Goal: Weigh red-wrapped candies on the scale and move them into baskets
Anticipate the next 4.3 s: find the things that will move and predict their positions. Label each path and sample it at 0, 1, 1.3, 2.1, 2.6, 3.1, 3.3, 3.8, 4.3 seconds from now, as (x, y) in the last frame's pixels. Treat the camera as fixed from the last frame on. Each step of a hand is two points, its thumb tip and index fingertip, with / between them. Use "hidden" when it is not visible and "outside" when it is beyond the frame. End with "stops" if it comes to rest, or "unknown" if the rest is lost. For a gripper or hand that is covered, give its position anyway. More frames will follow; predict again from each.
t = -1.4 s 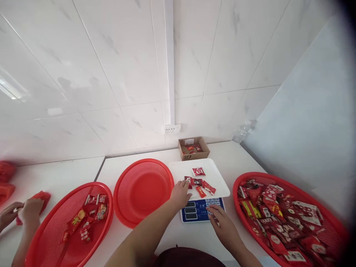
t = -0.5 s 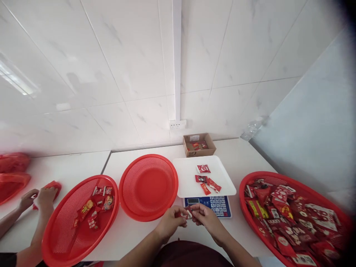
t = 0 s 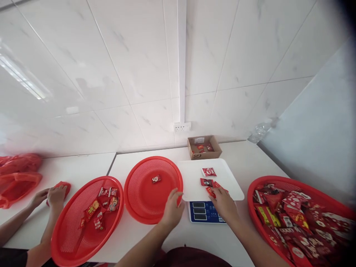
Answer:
small orange-red candy: (211, 192) (201, 193) (201, 192) (197, 192) (193, 188) (195, 188) (191, 195) (152, 184) (152, 184)
long red candy: (218, 186) (218, 186) (218, 186) (218, 186) (218, 186) (218, 186) (218, 186) (219, 187) (232, 198)
left hand: (183, 202)/(183, 194) (202, 198)/(199, 197) (200, 197)/(198, 196) (200, 197)/(199, 199) (198, 198)/(197, 200) (195, 197)/(194, 200) (190, 191)/(191, 193) (176, 181)/(178, 181) (211, 192)/(218, 188)
right hand: (211, 194)/(209, 188) (206, 193)/(202, 190) (205, 195)/(202, 193) (204, 194)/(200, 193) (200, 195)/(193, 185) (197, 191)/(196, 190) (191, 197)/(186, 192) (221, 189)/(220, 184) (229, 199)/(229, 193)

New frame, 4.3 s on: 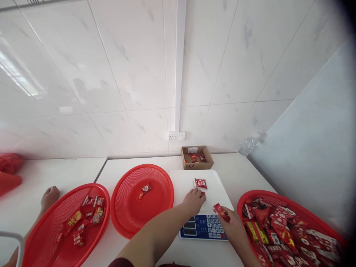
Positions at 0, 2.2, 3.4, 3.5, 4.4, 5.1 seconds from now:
long red candy: (221, 212) (152, 196) stops
dark red and black candy: (197, 192) (145, 191) stops
square red candy with white lettering: (201, 183) (179, 182) (156, 187) stops
left hand: (202, 205)/(209, 201) (179, 188)/(180, 179) (187, 244)/(187, 235) (180, 244)/(181, 231) (189, 245)/(191, 234) (184, 252)/(187, 238)

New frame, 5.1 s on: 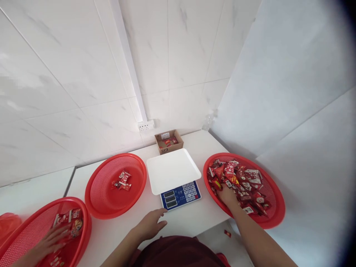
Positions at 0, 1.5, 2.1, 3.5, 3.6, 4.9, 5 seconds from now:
small red and gold candy: hidden hidden (163, 201) (155, 205) (156, 205) (162, 207) (162, 207)
plain red candy packet: hidden (193, 207) (188, 205) (183, 164) stops
left hand: (166, 222)/(168, 211) (165, 180)/(165, 181) (165, 197)/(164, 197) (156, 202)/(156, 202) (157, 201)/(157, 202) (164, 203)/(162, 204) (164, 204)/(163, 204)
right hand: (217, 188)/(218, 185) (186, 189)/(185, 192) (184, 187)/(185, 190) (190, 179)/(188, 171) (206, 181)/(204, 175) (222, 189)/(219, 188) (222, 190)/(220, 189)

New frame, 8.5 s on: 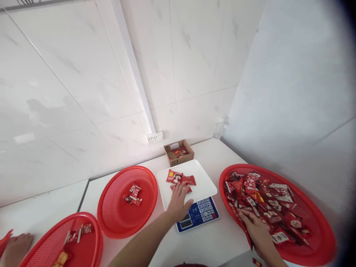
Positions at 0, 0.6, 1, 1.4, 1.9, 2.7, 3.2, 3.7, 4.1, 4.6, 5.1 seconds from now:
plain red candy packet: (189, 180) (189, 180) (189, 180) (189, 180) (189, 180) (189, 180) (189, 180) (188, 180) (194, 180) (193, 181) (247, 202)
red candy with white print: hidden hidden hidden hidden hidden hidden (229, 193) (184, 189) stops
red packet with round emblem: (249, 238) (195, 240) (187, 240) (173, 237) (173, 233) (178, 238) (179, 237) (167, 245) (167, 245) (171, 244) (176, 239)
left hand: (192, 200)/(189, 187) (204, 245)/(199, 233) (192, 234)/(187, 227) (176, 230)/(175, 226) (175, 227)/(176, 225) (182, 225)/(180, 230) (181, 223)/(180, 230) (170, 229)/(169, 237) (171, 228)/(170, 236) (174, 228)/(173, 236) (180, 225)/(178, 231)
right hand: (238, 211)/(236, 211) (189, 215)/(186, 216) (189, 226)/(188, 231) (191, 196)/(184, 188) (195, 193)/(190, 189) (249, 207)/(248, 205) (235, 195)/(233, 193) (194, 185)/(188, 177) (201, 183)/(198, 177) (194, 184)/(196, 180) (246, 205)/(242, 200)

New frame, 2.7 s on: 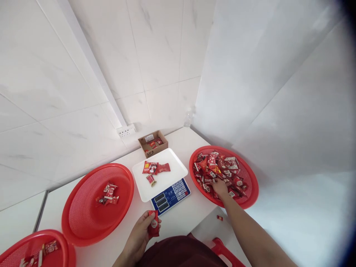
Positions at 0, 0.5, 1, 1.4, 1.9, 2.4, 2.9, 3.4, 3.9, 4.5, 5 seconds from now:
plain red candy packet: (164, 168) (164, 168) (162, 169) (168, 169) (168, 169) (210, 177) hidden hidden hidden hidden hidden
red candy with white print: hidden (196, 173) (159, 178) (159, 178) (159, 178) (159, 178) (159, 178) (159, 178) (159, 178) (161, 178) (163, 178)
red packet with round emblem: (154, 224) (154, 223) (143, 234) (143, 233) (147, 231) (152, 225) (152, 226) (152, 226) (144, 234) (144, 232) (142, 231)
red candy with white label: hidden hidden hidden hidden hidden hidden hidden (202, 171) (158, 167) (159, 167) (167, 165)
left hand: (156, 211)/(156, 216) (155, 209)/(155, 216) (145, 218)/(145, 226) (146, 217)/(146, 224) (149, 217)/(149, 224) (154, 211)/(154, 217) (155, 213)/(154, 219) (155, 212)/(154, 219) (145, 218)/(146, 225) (145, 217)/(145, 224) (143, 216)/(144, 223)
right hand: (212, 181)/(211, 180) (201, 174)/(199, 173) (168, 173)/(163, 166) (174, 170)/(172, 165) (169, 172)/(170, 168) (209, 180)/(207, 176) (211, 181)/(207, 177) (200, 173)/(201, 168) (166, 175)/(160, 169) (150, 188)/(146, 180) (162, 180)/(159, 172)

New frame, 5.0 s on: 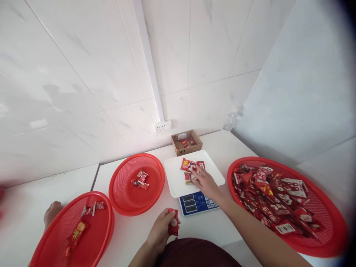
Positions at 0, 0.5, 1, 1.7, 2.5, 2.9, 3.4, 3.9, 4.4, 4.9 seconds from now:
red packet with round emblem: (174, 222) (180, 218) (176, 220) (176, 212) (196, 236) (197, 227) (201, 219) (192, 226) (191, 221) (190, 222)
left hand: (176, 209)/(175, 216) (183, 210)/(183, 211) (175, 201)/(176, 215) (179, 204)/(180, 205) (201, 233)/(196, 243) (195, 216)/(194, 229) (202, 216)/(197, 216) (193, 220)/(186, 219) (192, 216)/(185, 216) (192, 215)/(186, 216)
right hand: (195, 180)/(192, 171) (235, 203)/(236, 194) (235, 204)/(237, 194) (236, 204)/(237, 194) (193, 218)/(202, 233) (197, 211)/(205, 229) (226, 196)/(224, 203) (246, 199)/(244, 193) (248, 202)/(244, 191) (250, 201)/(243, 194)

